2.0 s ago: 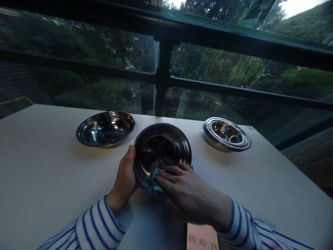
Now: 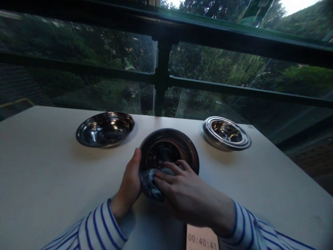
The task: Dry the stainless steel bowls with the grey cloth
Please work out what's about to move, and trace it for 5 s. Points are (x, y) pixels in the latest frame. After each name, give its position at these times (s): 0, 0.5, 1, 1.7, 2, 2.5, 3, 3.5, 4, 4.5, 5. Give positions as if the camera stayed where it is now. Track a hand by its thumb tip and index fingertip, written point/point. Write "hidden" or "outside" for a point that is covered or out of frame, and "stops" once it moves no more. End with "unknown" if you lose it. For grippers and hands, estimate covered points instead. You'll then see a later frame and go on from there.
stainless steel bowl: (169, 165) (168, 165) (165, 163) (161, 161) (159, 158) (159, 160) (161, 162) (163, 161) (159, 161) (160, 160) (162, 162)
blue-grey cloth: (152, 183) (149, 177) (162, 184) (157, 183) (157, 180) (162, 177) (158, 181) (144, 181) (170, 173) (162, 179) (146, 184)
right hand: (163, 197)/(154, 185) (157, 192)/(149, 177) (168, 200)/(158, 186) (161, 205)/(150, 181) (163, 195)/(153, 175) (162, 193)/(157, 180) (163, 194)/(157, 187) (150, 201)/(142, 182) (171, 185)/(165, 176) (167, 192)/(159, 178) (156, 201)/(144, 187)

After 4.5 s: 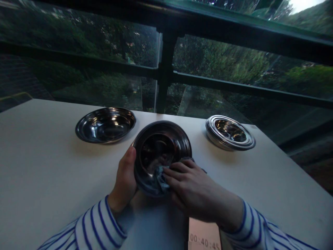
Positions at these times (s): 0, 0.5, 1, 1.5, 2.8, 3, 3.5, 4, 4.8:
stainless steel bowl: (162, 158) (164, 160) (163, 160) (163, 158) (171, 167) (169, 166) (166, 159) (162, 162) (162, 157)
blue-grey cloth: (163, 177) (147, 182) (176, 159) (148, 183) (151, 185) (157, 190) (146, 181) (156, 185) (152, 180)
left hand: (133, 146)/(147, 139) (134, 148)/(147, 141) (134, 144)/(146, 139) (132, 147)/(145, 141) (141, 148)/(156, 148) (138, 146)/(154, 144) (138, 146)/(152, 145) (131, 139)/(147, 137) (132, 142)/(151, 141)
right hand: (168, 191)/(160, 176) (158, 200)/(145, 185) (179, 173)/(172, 163) (158, 220)/(144, 183) (160, 201)/(154, 195) (166, 206)/(159, 205) (151, 218)/(141, 185) (165, 205)/(152, 184) (161, 199)/(153, 182)

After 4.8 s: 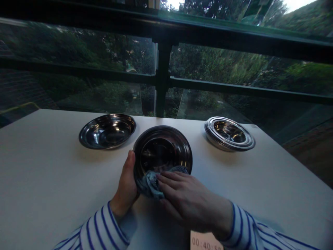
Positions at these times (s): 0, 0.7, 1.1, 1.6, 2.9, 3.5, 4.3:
stainless steel bowl: (162, 160) (164, 164) (164, 162) (164, 164) (167, 166) (163, 168) hidden
blue-grey cloth: (153, 183) (172, 178) (151, 186) (184, 159) (151, 186) (156, 190) (148, 183)
right hand: (162, 202)/(154, 185) (176, 190)/(170, 187) (161, 205)/(149, 193) (180, 180)/(173, 167) (160, 206)/(153, 192) (164, 211)/(152, 196) (157, 204)/(149, 187)

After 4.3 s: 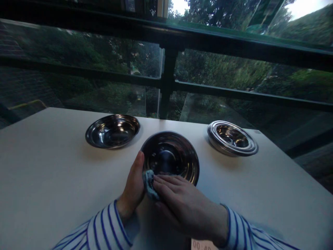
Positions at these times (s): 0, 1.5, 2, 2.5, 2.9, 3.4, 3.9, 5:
stainless steel bowl: hidden (165, 164) (171, 169) (178, 176) (173, 171) (175, 174) (174, 173) (163, 163)
blue-grey cloth: (150, 183) (154, 185) (153, 181) (161, 164) (160, 183) (159, 182) (155, 181) (160, 183)
right hand: (158, 205)/(151, 188) (167, 207)/(155, 192) (160, 198)/(151, 189) (168, 177)/(160, 163) (173, 197)/(166, 197) (172, 185)/(162, 185) (165, 192)/(156, 191) (168, 202)/(153, 185)

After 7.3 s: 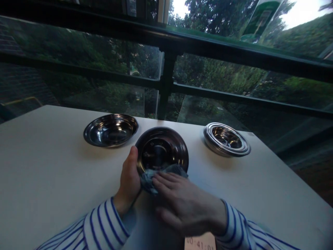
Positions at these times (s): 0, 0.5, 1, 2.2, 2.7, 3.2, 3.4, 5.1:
stainless steel bowl: (162, 159) (163, 159) (160, 162) hidden (165, 163) (173, 175) (171, 174) (171, 168)
blue-grey cloth: (155, 178) (156, 179) (159, 180) (170, 177) (151, 186) (188, 147) (190, 152) (150, 178)
left hand: (133, 149)/(145, 145) (133, 149)/(143, 145) (131, 139)/(151, 139) unknown
right hand: (156, 213)/(149, 179) (155, 222)/(151, 180) (167, 198)/(156, 189) (173, 185)/(169, 181) (163, 200)/(156, 203) (181, 162)/(174, 155) (182, 165)/(178, 160) (154, 192)/(143, 184)

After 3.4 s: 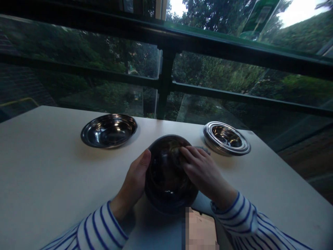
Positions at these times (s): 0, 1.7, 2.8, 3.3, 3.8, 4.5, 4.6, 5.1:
stainless steel bowl: (172, 174) (171, 169) (166, 169) (162, 163) (163, 165) (164, 167) (164, 166) (167, 168)
blue-grey cloth: (190, 152) (150, 179) (146, 161) (143, 163) (158, 176) (154, 156) (148, 166) (149, 169)
left hand: (150, 151)/(162, 148) (142, 153)/(157, 155) (142, 149)/(158, 150) (140, 147)/(154, 148) unknown
right hand: (182, 165)/(178, 160) (154, 194)/(143, 185) (154, 171)/(152, 172) (153, 170)/(151, 173) (168, 184)/(162, 188) (160, 161)/(159, 162) (157, 170)/(155, 172) (157, 174)/(155, 175)

